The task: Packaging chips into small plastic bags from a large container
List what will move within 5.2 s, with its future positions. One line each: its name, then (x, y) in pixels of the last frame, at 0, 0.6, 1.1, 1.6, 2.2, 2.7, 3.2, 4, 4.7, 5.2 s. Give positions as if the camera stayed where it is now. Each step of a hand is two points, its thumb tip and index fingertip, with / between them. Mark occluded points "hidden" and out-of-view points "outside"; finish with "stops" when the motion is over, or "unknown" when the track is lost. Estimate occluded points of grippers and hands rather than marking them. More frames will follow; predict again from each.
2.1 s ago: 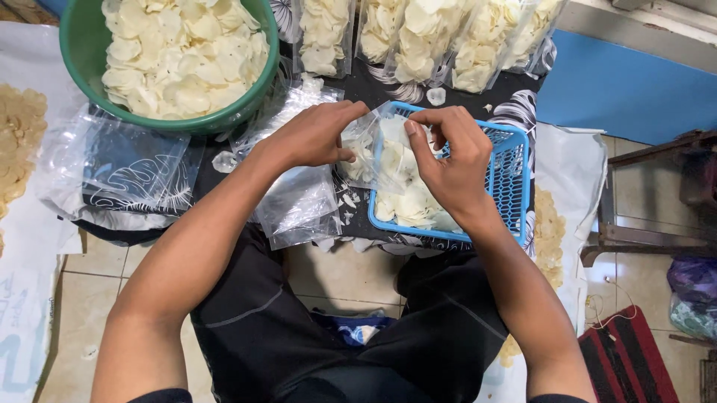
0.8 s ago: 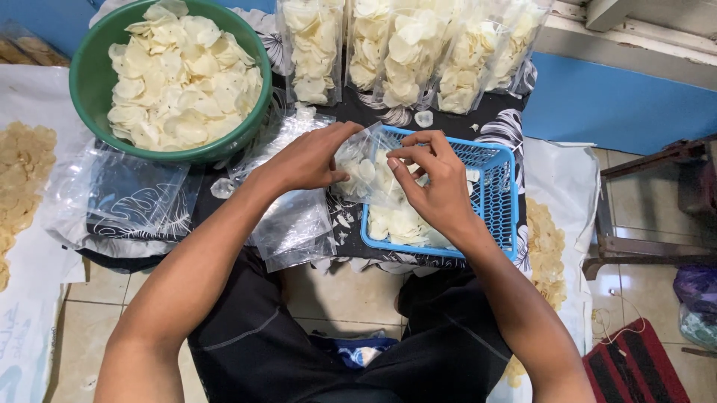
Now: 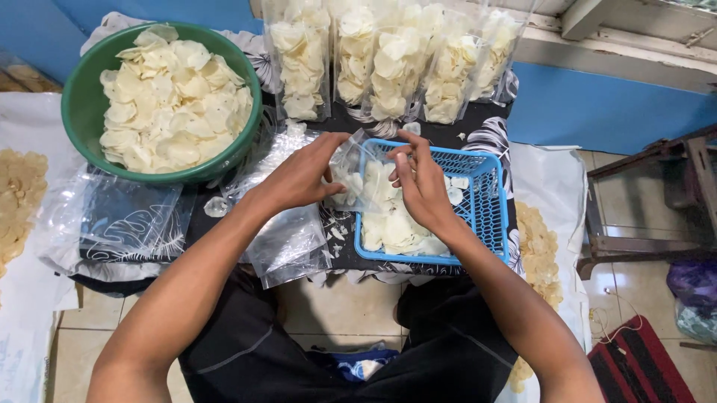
clear plastic zip bag partly filled with chips: (358, 174) (357, 177) (350, 173) stops
left hand: (337, 189)/(348, 137) (333, 184)/(345, 142) (327, 184)/(336, 143) (328, 183)/(335, 143) (329, 185)/(335, 141) (328, 186)/(334, 141) (318, 192)/(327, 150) (322, 190)/(333, 141) (326, 186)/(329, 145) (329, 187)/(327, 156)
right hand: (401, 158)/(399, 134) (378, 209)/(381, 195) (396, 187)/(387, 173) (391, 183)/(392, 182) (381, 158)/(381, 153) (392, 154)/(389, 132) (421, 200)/(437, 183) (367, 233)/(364, 185) (395, 177)/(393, 165) (386, 191)/(387, 184)

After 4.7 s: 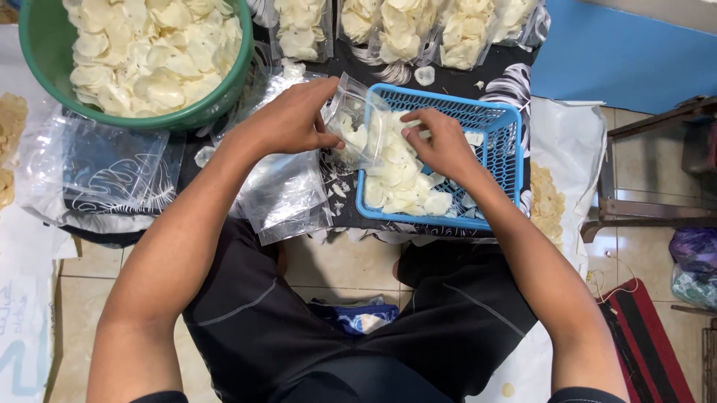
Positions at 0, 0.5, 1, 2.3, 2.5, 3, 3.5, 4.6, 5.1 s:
large round pale chip: hidden hidden hidden hidden hidden hidden hidden (417, 85) (386, 117)
right hand: (406, 137)/(405, 123) (395, 153)/(396, 145) (396, 136)/(401, 134) (396, 121)/(395, 104) (377, 124)/(390, 99) (392, 169)/(395, 137) (395, 158)/(395, 152) (418, 91)/(428, 65) (387, 119)/(393, 118)

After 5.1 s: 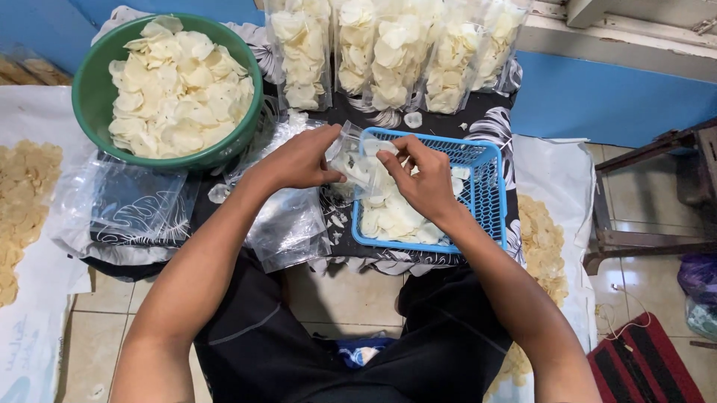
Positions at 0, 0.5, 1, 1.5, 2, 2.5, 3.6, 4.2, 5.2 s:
right hand: (380, 152)/(385, 151) (392, 135)/(384, 137) (380, 198)/(379, 188) (386, 185)/(386, 185) (398, 149)/(397, 147) (388, 141)/(389, 140) (388, 200)/(386, 192) (403, 201)/(395, 198) (380, 142)/(368, 130)

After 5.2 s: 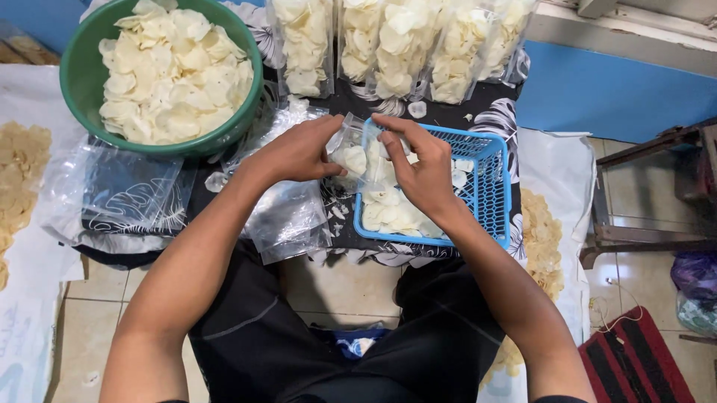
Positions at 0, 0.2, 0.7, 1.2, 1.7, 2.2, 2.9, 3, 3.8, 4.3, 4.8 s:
clear plastic zip bag partly filled with chips: (357, 154) (356, 155) (353, 152) (356, 159) (349, 159) (339, 144) (356, 148) (362, 150) (355, 153) stops
left hand: (333, 170)/(339, 131) (331, 168)/(341, 126) (331, 166)/(342, 124) (322, 171)/(340, 129) (322, 168)/(346, 126) (333, 158)/(319, 130) (348, 205)/(346, 97) (351, 204)/(356, 105) (342, 201)/(357, 121) stops
right hand: (385, 130)/(373, 117) (379, 136)/(364, 111) (369, 126)/(356, 115) (408, 146)/(407, 140) (430, 159)/(430, 150) (406, 176)/(409, 161) (378, 174)/(368, 149) (389, 170)/(374, 146) (394, 180)/(399, 178) (402, 168)/(401, 162) (403, 164)/(400, 165)

